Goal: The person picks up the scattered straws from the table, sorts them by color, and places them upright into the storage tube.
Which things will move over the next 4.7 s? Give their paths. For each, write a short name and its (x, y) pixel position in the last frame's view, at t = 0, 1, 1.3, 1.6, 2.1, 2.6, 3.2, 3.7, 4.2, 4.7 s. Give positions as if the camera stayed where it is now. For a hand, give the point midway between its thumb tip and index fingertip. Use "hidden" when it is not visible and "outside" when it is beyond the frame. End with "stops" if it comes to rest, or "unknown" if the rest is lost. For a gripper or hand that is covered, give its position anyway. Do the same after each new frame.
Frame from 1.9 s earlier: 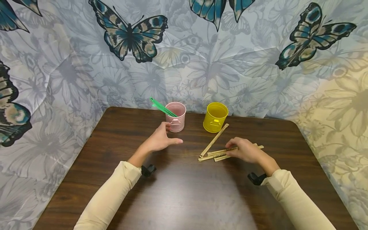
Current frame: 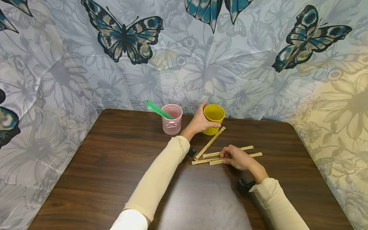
brown paper-wrapped straw: (217, 160) (220, 161) (221, 161) (223, 160) (235, 159) (251, 161) (245, 137) (243, 115) (226, 99) (209, 107)
right hand: (227, 160) (228, 161) (229, 161) (231, 160) (243, 159) (260, 163) (257, 144) (247, 118) (231, 103) (215, 112)

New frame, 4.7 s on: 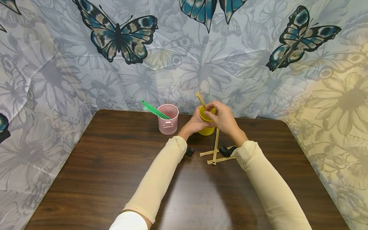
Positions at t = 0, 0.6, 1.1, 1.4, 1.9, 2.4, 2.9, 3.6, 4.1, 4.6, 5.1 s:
brown paper-wrapped straw: (216, 143) (216, 143) (216, 143) (216, 143) (216, 143) (216, 146) (221, 145) (226, 137) (225, 122) (217, 100) (210, 95)
right hand: (211, 111) (211, 113) (223, 124) (228, 136) (224, 148) (222, 150) (222, 149) (227, 137) (226, 120) (219, 98) (211, 93)

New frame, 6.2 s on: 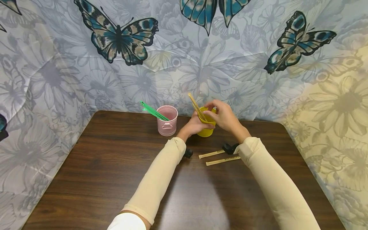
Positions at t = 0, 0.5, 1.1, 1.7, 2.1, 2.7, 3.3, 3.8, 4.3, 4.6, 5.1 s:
brown paper-wrapped straw: (222, 151) (222, 151) (222, 151) (223, 151) (224, 154) (226, 148) (225, 124) (218, 105) (211, 98) (208, 106) (205, 115)
right hand: (210, 110) (214, 131) (219, 149) (219, 155) (219, 156) (223, 147) (228, 124) (222, 102) (217, 95) (214, 104) (210, 112)

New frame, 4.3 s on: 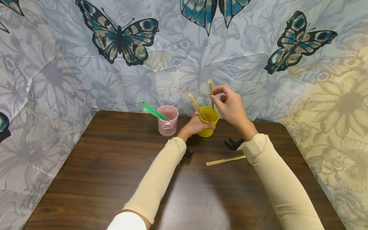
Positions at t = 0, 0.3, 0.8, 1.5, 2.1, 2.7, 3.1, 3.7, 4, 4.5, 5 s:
brown paper-wrapped straw: (212, 98) (208, 106) (205, 115) (199, 116) stops
brown paper-wrapped straw: (232, 159) (232, 159) (232, 159) (232, 159) (232, 159) (232, 159) (232, 160) (229, 160) (229, 161) (226, 150) (222, 126)
right hand: (217, 95) (214, 104) (210, 112) (217, 123) (227, 148) (227, 157) (227, 160) (224, 162) (224, 163) (226, 149) (223, 125)

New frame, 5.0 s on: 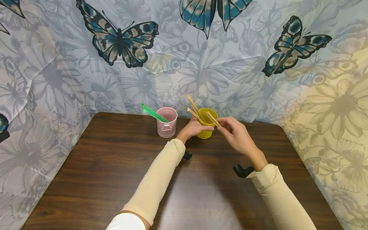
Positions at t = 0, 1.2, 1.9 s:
brown paper-wrapped straw: (221, 127) (203, 111) (201, 116)
right hand: (222, 126) (205, 107) (210, 113)

